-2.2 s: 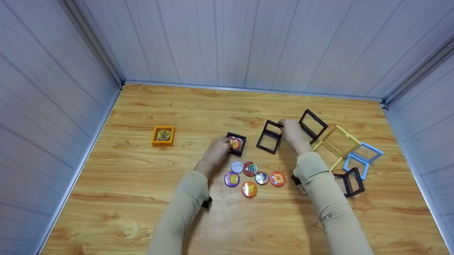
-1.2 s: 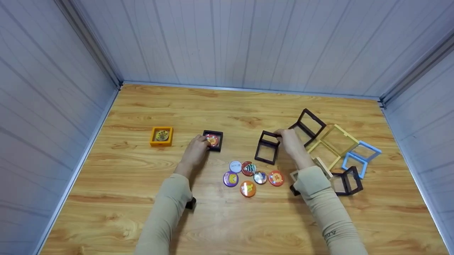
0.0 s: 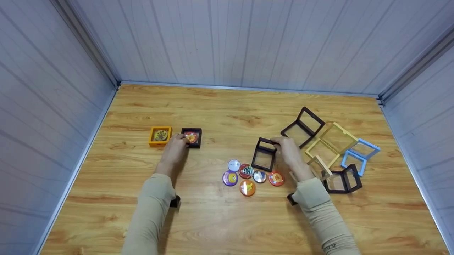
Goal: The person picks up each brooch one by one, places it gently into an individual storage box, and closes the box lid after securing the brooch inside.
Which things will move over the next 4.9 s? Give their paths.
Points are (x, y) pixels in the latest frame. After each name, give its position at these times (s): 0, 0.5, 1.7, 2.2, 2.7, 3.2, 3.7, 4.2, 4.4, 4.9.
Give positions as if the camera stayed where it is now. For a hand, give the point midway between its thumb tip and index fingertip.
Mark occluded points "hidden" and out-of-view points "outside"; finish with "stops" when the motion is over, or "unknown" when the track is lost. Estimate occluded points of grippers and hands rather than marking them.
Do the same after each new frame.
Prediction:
purple and yellow round brooch: (230, 178) (230, 178) (230, 178) (230, 178) (232, 178) (233, 178) (244, 173) (254, 168) (257, 166) (263, 161)
left hand: (186, 142) (183, 140) (218, 164) (230, 175) (231, 175) (232, 175) (245, 172) (254, 166) (257, 164) (262, 160)

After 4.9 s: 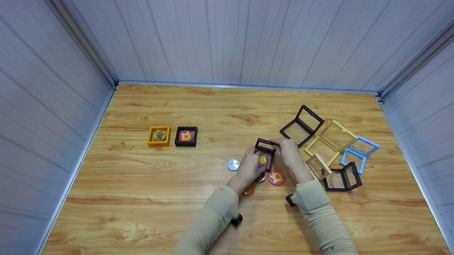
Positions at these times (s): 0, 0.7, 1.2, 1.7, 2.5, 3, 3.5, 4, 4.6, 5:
left hand: (262, 159) (263, 157) (263, 157) (256, 159) (251, 163) stops
right hand: (269, 141) (269, 141) (269, 141) (269, 141) (269, 142) (267, 148) (264, 156) (262, 163) (261, 167) (261, 168)

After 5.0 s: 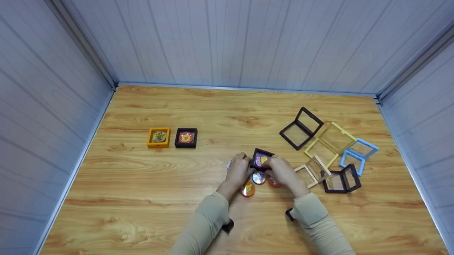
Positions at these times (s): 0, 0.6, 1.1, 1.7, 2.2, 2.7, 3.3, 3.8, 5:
small black hinged display box: (262, 160) (263, 161) (263, 161) (261, 159) (251, 153) (240, 147) (227, 143) (220, 141) (211, 139)
purple and yellow round brooch: (261, 160) (263, 161) (264, 161) (261, 159) (252, 152) (241, 147) (228, 142) (221, 141) (211, 139)
beige hinged display box: (310, 174) (310, 174) (310, 174) (310, 174) (310, 174) (308, 173) (303, 173) (299, 173) (290, 171)
left hand: (251, 164) (256, 163) (259, 166) (255, 163) (246, 157) (235, 152) (221, 147) (215, 145) (204, 143)
right hand: (261, 169) (272, 161) (300, 156) (320, 165) (321, 168) (319, 169) (314, 169) (310, 168) (298, 167)

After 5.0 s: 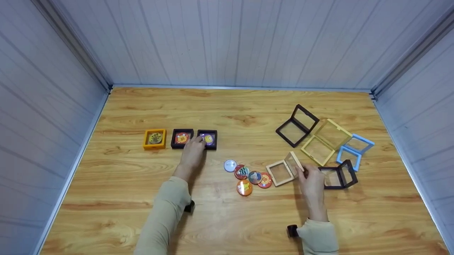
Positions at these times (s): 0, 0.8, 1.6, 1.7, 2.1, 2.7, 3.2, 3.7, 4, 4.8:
red brooch with teal and white stripes: (242, 172) (242, 172) (242, 172) (242, 171) (244, 170) (243, 170) (248, 167) (259, 169) (266, 171) (278, 171)
left hand: (201, 144) (218, 149) (238, 167) (239, 168) (242, 169) (243, 169) (247, 166) (259, 167) (265, 169) (277, 171)

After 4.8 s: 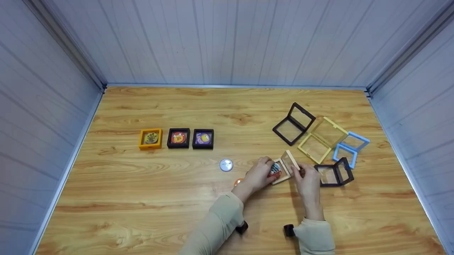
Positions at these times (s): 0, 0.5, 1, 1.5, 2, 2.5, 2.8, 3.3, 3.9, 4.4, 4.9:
left hand: (274, 169) (275, 169) (275, 169) (272, 169) (268, 170) (264, 169) stops
right hand: (292, 163) (291, 164) (291, 163) (290, 164) (293, 163) (295, 164) (292, 165) (281, 170) (273, 176) (271, 178) (270, 179)

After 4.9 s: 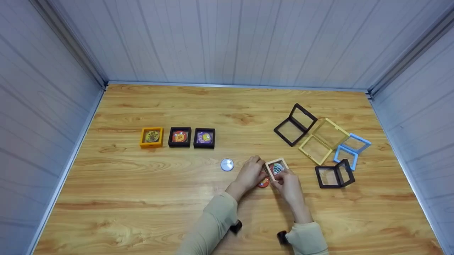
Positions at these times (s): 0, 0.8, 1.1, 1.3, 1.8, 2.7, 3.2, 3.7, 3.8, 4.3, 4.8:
beige hinged display box: (277, 170) (279, 171) (279, 171) (278, 171) (274, 166) (261, 154) (251, 147) (243, 141) (241, 140) (235, 139) (232, 138)
red brooch with teal and white stripes: (277, 169) (278, 171) (279, 171) (278, 170) (273, 166) (261, 154) (251, 147) (244, 142) (242, 141) (236, 139) (233, 138)
large dark brown hinged display box: (296, 125) (296, 125) (296, 125) (296, 125) (296, 125) (294, 125) (290, 128) (283, 132) (281, 133) (274, 139) (266, 145)
left hand: (263, 168) (270, 170) (268, 174) (267, 173) (264, 170) (254, 158) (245, 150) (235, 146) (234, 146) (229, 143) (227, 142)
right hand: (271, 180) (282, 161) (292, 147) (299, 137) (312, 118) (307, 118) (302, 120) (295, 123) (294, 124) (286, 128) (277, 132)

